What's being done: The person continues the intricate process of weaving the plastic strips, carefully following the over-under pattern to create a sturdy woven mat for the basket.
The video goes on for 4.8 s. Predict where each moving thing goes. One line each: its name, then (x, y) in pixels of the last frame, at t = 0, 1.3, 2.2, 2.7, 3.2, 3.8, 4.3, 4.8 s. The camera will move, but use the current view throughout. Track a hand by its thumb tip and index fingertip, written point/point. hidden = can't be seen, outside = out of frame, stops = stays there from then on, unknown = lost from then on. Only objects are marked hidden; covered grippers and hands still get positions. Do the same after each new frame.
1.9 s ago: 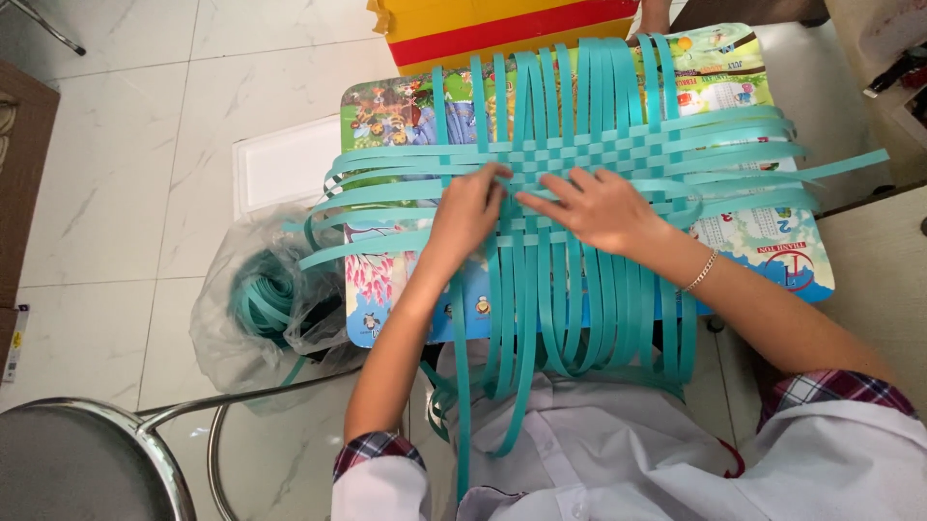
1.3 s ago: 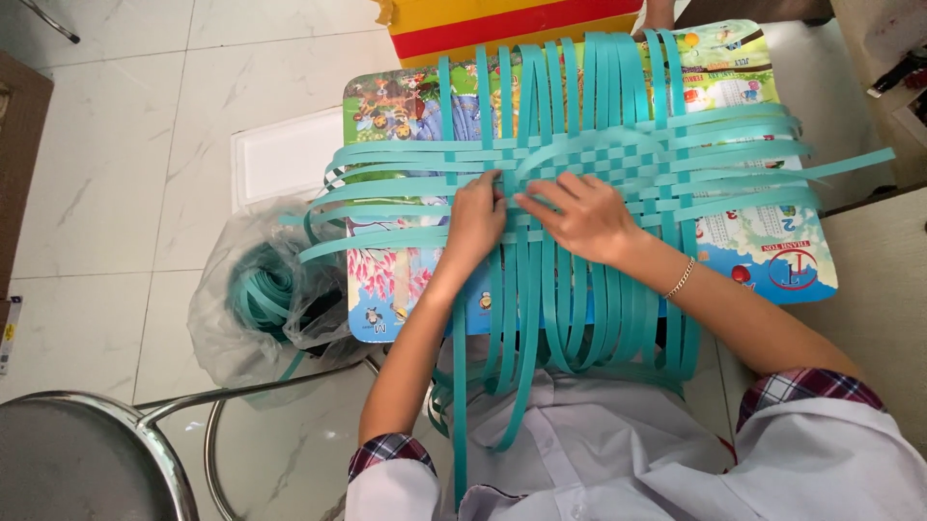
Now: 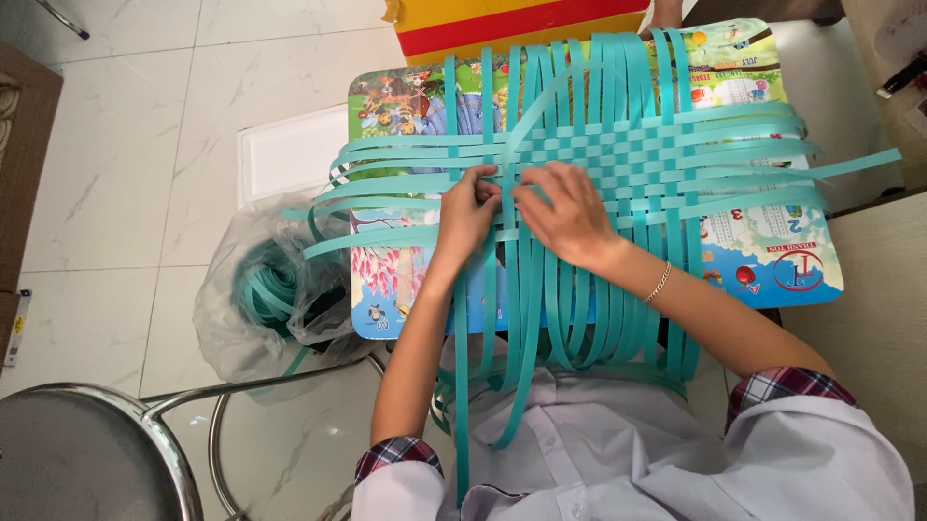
teal plastic weaving strip: (533, 116) (392, 200) (327, 193) (317, 230) (296, 166) (375, 200) (378, 201) (404, 189)
left hand: (498, 199)/(495, 171) (269, 181)/(253, 156) (142, 160)/(107, 133) (122, 165)/(94, 162) (108, 178)/(41, 159) (323, 202)/(289, 163) (294, 226)/(297, 203) (294, 234)/(265, 193)
right hand: (524, 202)/(517, 196) (581, 157)/(567, 144) (529, 196)/(522, 201) (521, 203)/(496, 184) (522, 206)/(509, 197) (528, 211)/(493, 222) (511, 208)/(489, 206) (466, 193)/(445, 186)

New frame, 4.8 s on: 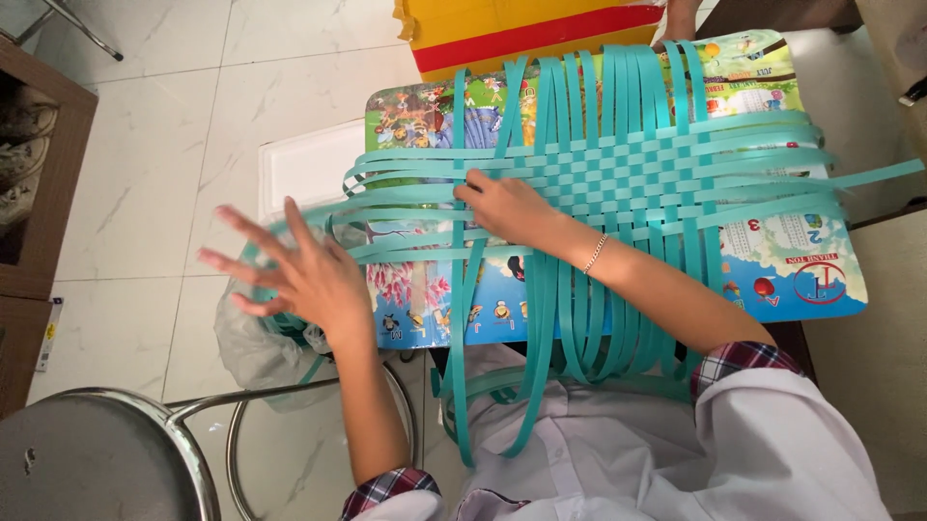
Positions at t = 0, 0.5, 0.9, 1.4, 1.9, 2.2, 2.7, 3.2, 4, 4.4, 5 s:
teal plastic weaving strip: (420, 200) (519, 121) (399, 155) (480, 193) (432, 262) (435, 277) (407, 214) (463, 178) (516, 167) (528, 151) (507, 148)
left hand: (315, 244)/(288, 204) (288, 231)/(310, 208) (252, 170)/(264, 131) (473, 169)/(487, 175) (453, 172)/(452, 155) (434, 158)/(428, 114) (453, 184)/(445, 175) (469, 213)/(444, 196) (449, 207)/(430, 185) (457, 200)/(437, 175) (453, 197)/(437, 172)
right hand: (481, 204)/(460, 197) (511, 178)/(509, 175) (517, 182)/(502, 183) (468, 178)/(461, 145) (495, 155)/(480, 156) (437, 255)/(424, 173) (425, 220)/(401, 200) (539, 184)/(527, 191) (532, 175)/(533, 186) (505, 187)/(503, 184) (488, 193)/(486, 211)

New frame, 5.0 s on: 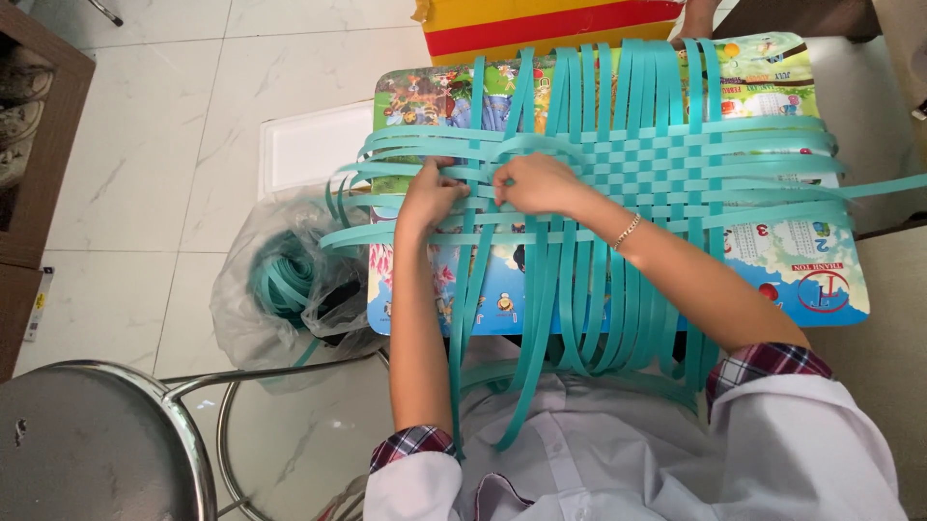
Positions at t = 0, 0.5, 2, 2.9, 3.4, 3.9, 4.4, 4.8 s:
teal plastic weaving strip: (524, 143) (525, 140) (409, 172) (554, 261) (566, 279) (550, 275) (543, 269) (532, 263)
left hand: (465, 190)/(449, 164) (462, 196)/(443, 159) (334, 161)/(327, 129) (456, 165)/(437, 140) (455, 195)/(434, 167) (455, 194)/(426, 166) (441, 184)/(436, 165) (435, 195)/(427, 164)
right hand: (502, 189)/(499, 206) (483, 190)/(506, 207) (502, 196)/(488, 179) (486, 141)/(467, 159) (500, 194)/(499, 212) (488, 195)/(490, 205) (478, 189)/(471, 195) (467, 182)/(473, 198)

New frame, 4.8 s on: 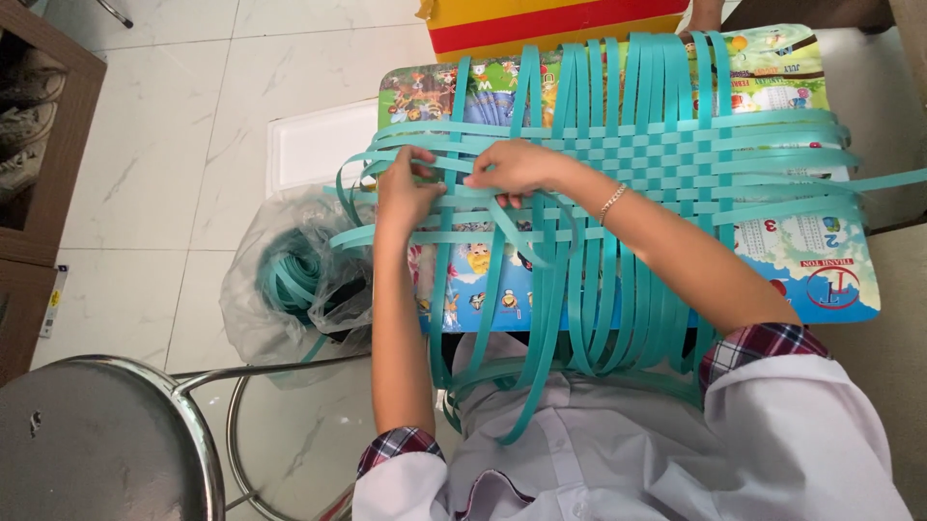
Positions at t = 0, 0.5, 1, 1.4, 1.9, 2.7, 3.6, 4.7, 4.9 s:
teal plastic weaving strip: (536, 259) (457, 147) (347, 194) (337, 189) (372, 196) hidden hidden hidden hidden
left hand: (439, 191)/(431, 161) (382, 184)/(355, 164) (247, 161)/(228, 145) (206, 148)/(183, 128) (363, 272)/(365, 264) (384, 274)/(385, 265) (514, 236)/(508, 218) (535, 140)/(529, 100) (530, 161)/(502, 79)
right hand: (471, 178)/(477, 195) (505, 144)/(492, 143) (455, 174)/(436, 164) (404, 205)/(375, 196) (418, 190)/(389, 191) (413, 184)/(396, 180) (601, 191)/(600, 149) (563, 231)/(562, 143) (562, 230)/(559, 145)

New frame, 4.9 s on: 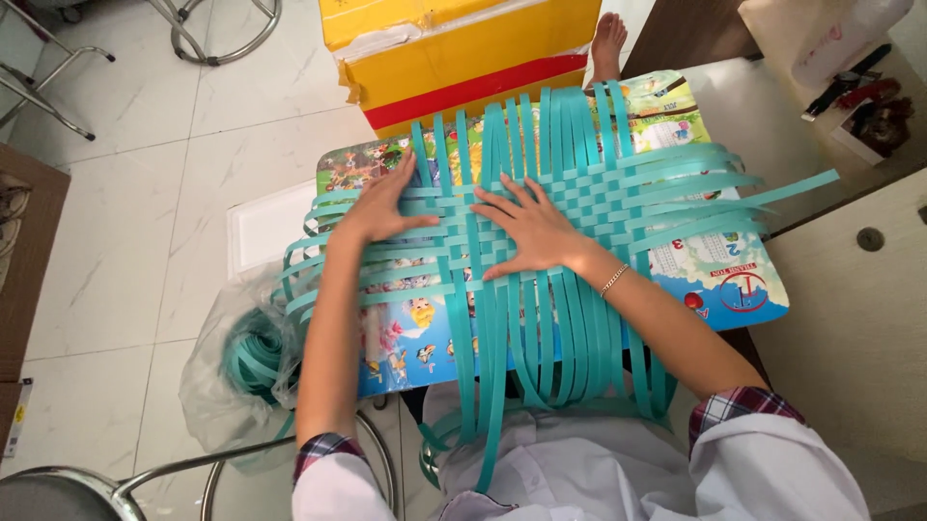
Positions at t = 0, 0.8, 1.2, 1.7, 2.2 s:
left hand: (444, 226)/(414, 160) (452, 249)/(437, 174) (463, 247)/(450, 172) (479, 252)/(463, 181) (495, 259)/(486, 206)
right hand: (481, 281)/(469, 208) (479, 277)/(473, 233) (482, 278)/(480, 239) (479, 256)/(479, 246) (483, 241)/(488, 243)

